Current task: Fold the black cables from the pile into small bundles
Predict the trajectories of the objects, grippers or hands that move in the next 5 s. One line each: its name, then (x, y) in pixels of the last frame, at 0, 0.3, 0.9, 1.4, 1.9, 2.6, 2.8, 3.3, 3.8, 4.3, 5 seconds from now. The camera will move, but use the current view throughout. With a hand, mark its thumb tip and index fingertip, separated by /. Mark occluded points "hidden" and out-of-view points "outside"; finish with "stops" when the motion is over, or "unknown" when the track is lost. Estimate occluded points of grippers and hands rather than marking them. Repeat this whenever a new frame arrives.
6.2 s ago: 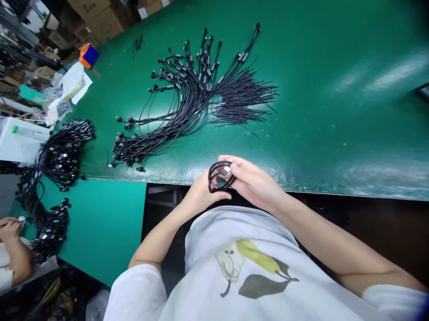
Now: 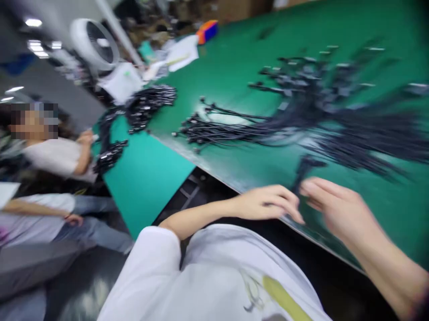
black cable: (302, 177) (309, 182) (306, 175) (335, 183) (328, 182) (334, 191) (335, 191) outside hidden hidden hidden
left hand: (295, 211)/(297, 222) (307, 196)/(304, 188) (299, 165)/(311, 186) (321, 177)/(317, 182) (298, 172)/(295, 170) (303, 185)/(314, 179) (305, 185)/(314, 179) (227, 148)/(231, 130) (210, 136)/(210, 135) (214, 123)/(222, 119) (205, 101)/(204, 104)
right hand: (300, 184)/(304, 200) (301, 185)/(302, 202) (305, 192)/(298, 193) (320, 194)/(309, 202) (315, 198)/(304, 206) (318, 207)/(311, 219) (318, 207)/(307, 214) outside outside (257, 146)/(249, 149) (258, 93)/(254, 106)

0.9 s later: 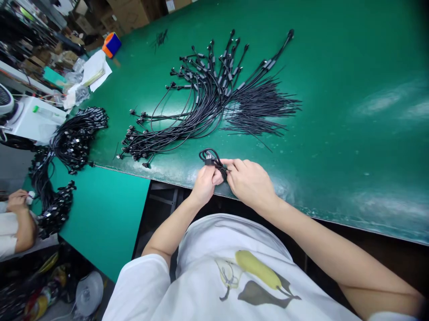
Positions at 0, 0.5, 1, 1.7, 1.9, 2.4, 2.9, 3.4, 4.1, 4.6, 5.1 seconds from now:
black cable: (216, 164) (233, 164) (230, 165) (232, 172) (234, 171) outside outside hidden hidden hidden hidden
black cable: hidden hidden hidden hidden hidden hidden hidden hidden (133, 114) outside (115, 65)
left hand: (212, 156)/(229, 167) (230, 159)/(234, 161) (216, 161)/(216, 158) (221, 171)/(226, 162) (223, 170)/(227, 163) (166, 156)/(161, 140) (147, 151)/(149, 150) (145, 138)/(152, 131) (112, 130)/(116, 130) (66, 153)/(85, 157) (23, 178)/(47, 180)
right hand: (230, 172)/(229, 173) (236, 172)/(235, 179) (236, 175)/(235, 183) (237, 183)/(241, 193) (239, 182)/(238, 189) outside (376, 130)/(360, 125) (183, 149)/(181, 151) (156, 107)/(160, 118) (129, 78)/(153, 97) outside/(223, 1)

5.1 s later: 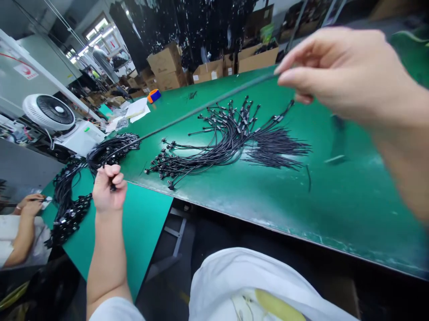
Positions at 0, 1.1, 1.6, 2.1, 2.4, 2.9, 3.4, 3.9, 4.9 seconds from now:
black cable: (204, 107) (234, 175) (230, 166) (244, 185) (249, 185) (246, 201) (250, 191) (264, 208) (249, 191)
left hand: (107, 167)/(114, 174) (206, 178)/(212, 185) (196, 168)/(204, 164) (245, 192)/(247, 196) (242, 185)/(242, 195) (260, 220)/(245, 207) (259, 207)/(254, 194) (267, 208)/(271, 222) (256, 194)/(251, 209)

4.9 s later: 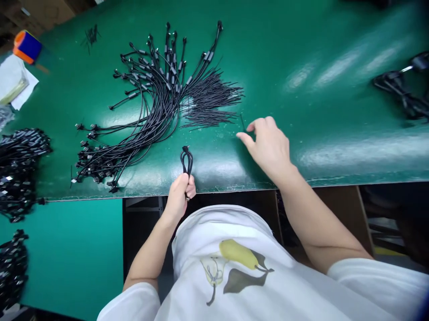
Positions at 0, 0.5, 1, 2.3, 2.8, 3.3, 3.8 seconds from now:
black cable: (187, 169) (205, 175) (207, 160) (192, 170) (201, 195) (208, 181) (196, 172)
black twist tie: (243, 122) (218, 172) hidden hidden hidden hidden hidden
left hand: (193, 173)/(194, 186) (203, 178)/(210, 174) (201, 174)/(207, 174) (194, 172)/(197, 173) (197, 188)/(206, 193) (211, 194)/(213, 182) (201, 175)/(206, 172)
right hand: (234, 137)/(240, 136) (220, 167)/(223, 164) (205, 184)/(200, 182) (198, 172)/(206, 180) (202, 186)/(215, 193) (210, 185)/(219, 191) (205, 174)/(212, 171)

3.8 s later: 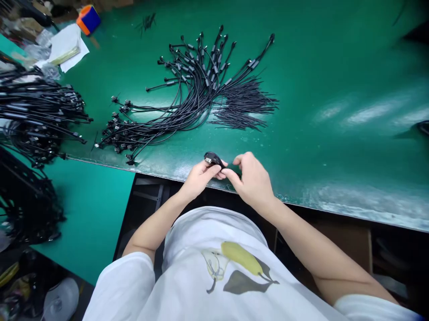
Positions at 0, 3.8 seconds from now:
large bunch of black cables: (34, 120) (92, 161)
left hand: (224, 165)/(226, 166) (87, 155)/(91, 148)
right hand: (226, 167)/(232, 167) (54, 113)/(46, 116)

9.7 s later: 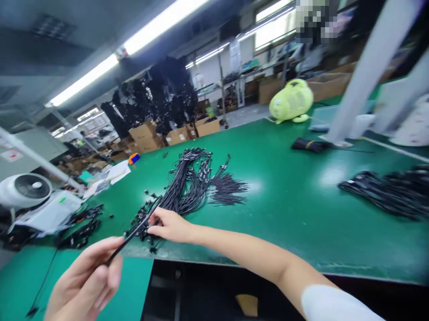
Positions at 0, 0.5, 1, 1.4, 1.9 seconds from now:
black cable: (133, 234) (172, 180) (257, 231) (265, 265) (225, 238)
right hand: (147, 234)/(149, 224) (204, 202)/(202, 200) (307, 290)/(292, 289) (284, 255)/(285, 258) (292, 246)/(288, 244)

